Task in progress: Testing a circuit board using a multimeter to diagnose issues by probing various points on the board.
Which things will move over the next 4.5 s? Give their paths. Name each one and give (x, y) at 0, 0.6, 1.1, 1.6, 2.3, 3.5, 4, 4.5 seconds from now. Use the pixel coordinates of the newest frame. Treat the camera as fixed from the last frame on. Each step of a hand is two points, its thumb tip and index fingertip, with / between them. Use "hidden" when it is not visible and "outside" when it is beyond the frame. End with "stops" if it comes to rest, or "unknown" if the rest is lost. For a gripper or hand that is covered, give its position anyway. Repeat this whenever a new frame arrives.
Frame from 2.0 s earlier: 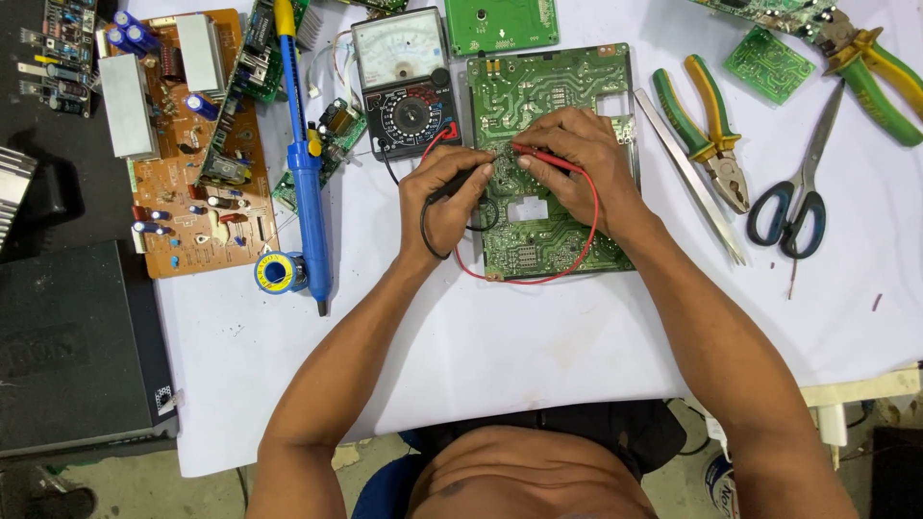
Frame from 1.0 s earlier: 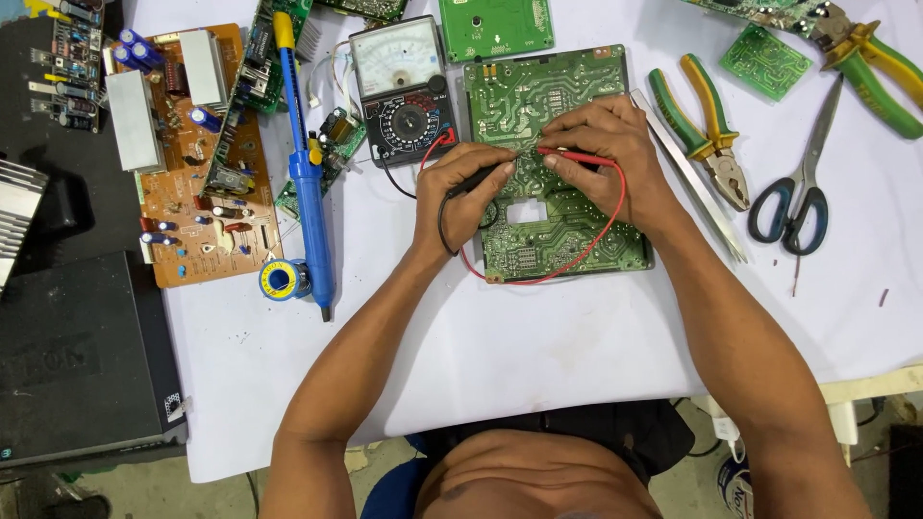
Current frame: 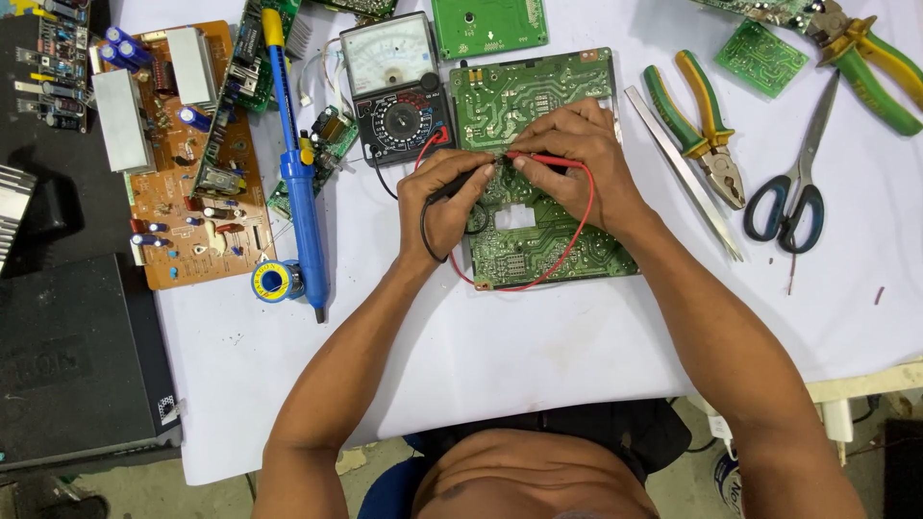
red multimeter probe: (542, 159) (575, 150) (589, 160) (604, 154) (602, 162) (600, 152) (602, 143) (608, 142)
black multimeter probe: (454, 185) (455, 199) (492, 197) (514, 156) (510, 163) (512, 160) (511, 157) (520, 154)
left hand: (491, 165)/(490, 157) (488, 174)/(489, 162) (532, 184)/(535, 177) (552, 145)/(542, 137) (549, 152)/(539, 147) (549, 150)/(553, 138) (548, 145)/(552, 132) (557, 143)/(563, 131)
right hand: (514, 162)/(513, 152) (547, 156)/(541, 141) (563, 170)/(558, 152) (574, 160)/(575, 141) (570, 159)/(571, 145) (567, 147)/(569, 133) (571, 137)/(573, 126) (576, 137)/(578, 121)

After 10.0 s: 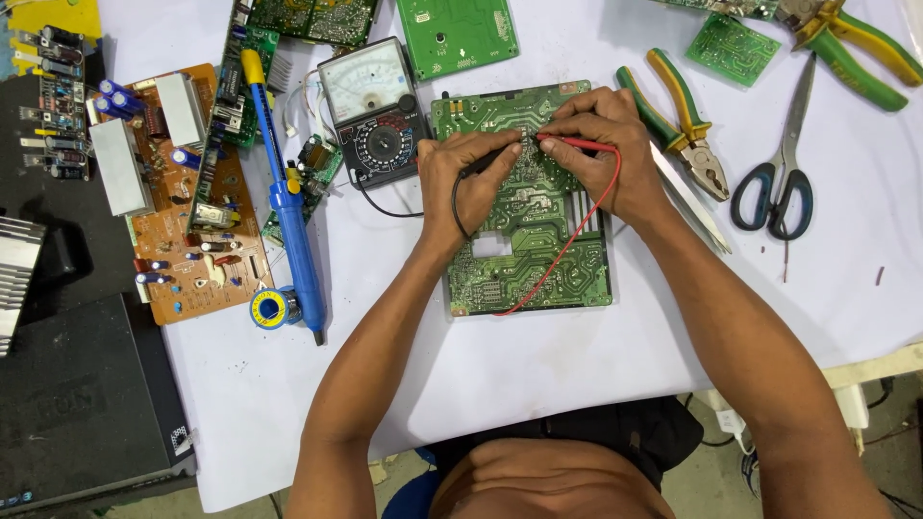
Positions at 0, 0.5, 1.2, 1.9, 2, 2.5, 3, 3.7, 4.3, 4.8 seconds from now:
red multimeter probe: (575, 141) (576, 144) (579, 147) (584, 151) (581, 150) (582, 151) (584, 152) (577, 149) (582, 152) (583, 159)
left hand: (520, 147)/(522, 135) (520, 148)/(523, 137) (523, 155)/(525, 143) (525, 162)/(529, 151) (526, 156)/(530, 148) (524, 160)/(527, 151) (519, 160)/(521, 149) (521, 161)/(524, 149) stops
right hand: (542, 144)/(543, 127) (544, 145)/(543, 130) (544, 149)/(544, 136) (550, 152)/(550, 140) (547, 151)/(545, 136) (546, 150)/(546, 134) (551, 152)/(548, 139) (542, 151)/(542, 133) (548, 154)/(546, 139) (549, 163)/(547, 150)

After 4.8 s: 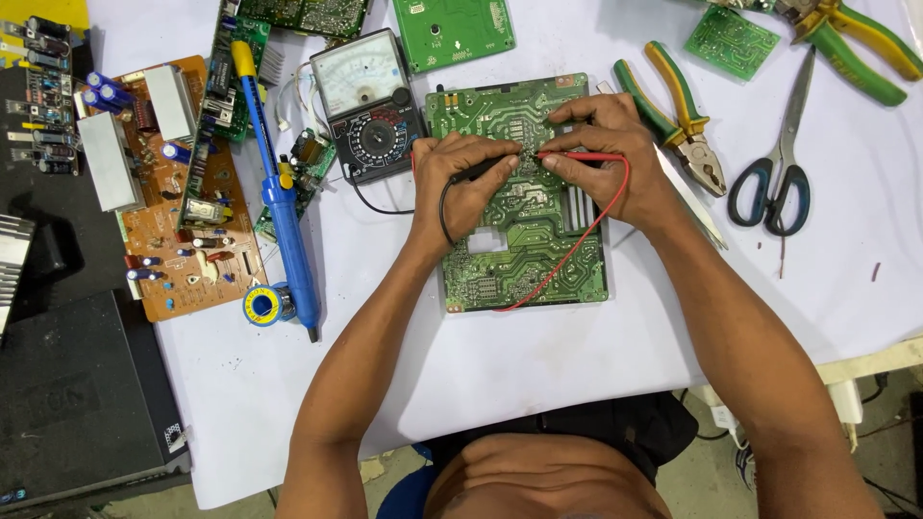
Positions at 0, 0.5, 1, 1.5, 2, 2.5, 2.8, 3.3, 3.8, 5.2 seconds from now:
red multimeter probe: (580, 156) (583, 151) (584, 157) (564, 159) (563, 156) (566, 164) (563, 164) (573, 157) (563, 163) (566, 179)
black multimeter probe: (477, 169) (479, 172) (470, 171) (468, 170) (467, 175) (467, 176) (466, 176) (465, 178) stops
left hand: (519, 159)/(523, 152) (522, 163)/(525, 153) (513, 163)/(517, 155) (507, 159)/(511, 150) (508, 164)/(512, 161) (507, 164)/(509, 160) (507, 166)/(509, 160) (505, 166)/(507, 158) (507, 163)/(510, 153) (505, 171)/(510, 162)

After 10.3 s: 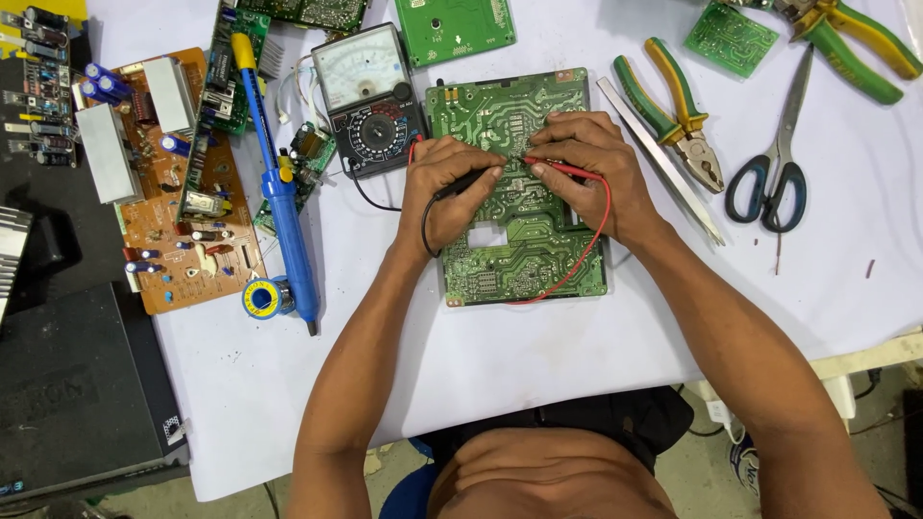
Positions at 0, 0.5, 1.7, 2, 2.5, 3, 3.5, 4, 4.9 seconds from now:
red multimeter probe: (562, 169) (564, 174) (542, 183) (542, 188) (535, 185) (545, 192) (541, 197) (524, 196) (516, 192)
black multimeter probe: (460, 183) (458, 184) (441, 209) (432, 206) (426, 207) (427, 207) (425, 207) (417, 204) (410, 199)
left hand: (502, 169)/(504, 163) (500, 169)/(504, 164) (486, 195)/(488, 186) (477, 196)/(479, 189) (471, 197)/(475, 190) (473, 201)/(473, 193) (472, 197)/(472, 191) (462, 195)/(464, 189) (453, 191)/(457, 187)
right hand: (532, 168)/(529, 153) (532, 175)/(529, 163) (514, 185)/(511, 171) (515, 193)/(509, 181) (510, 187)/(503, 173) (514, 197)/(508, 183) (511, 199)/(505, 186) (497, 199)/(494, 186) (491, 193)/(485, 183)

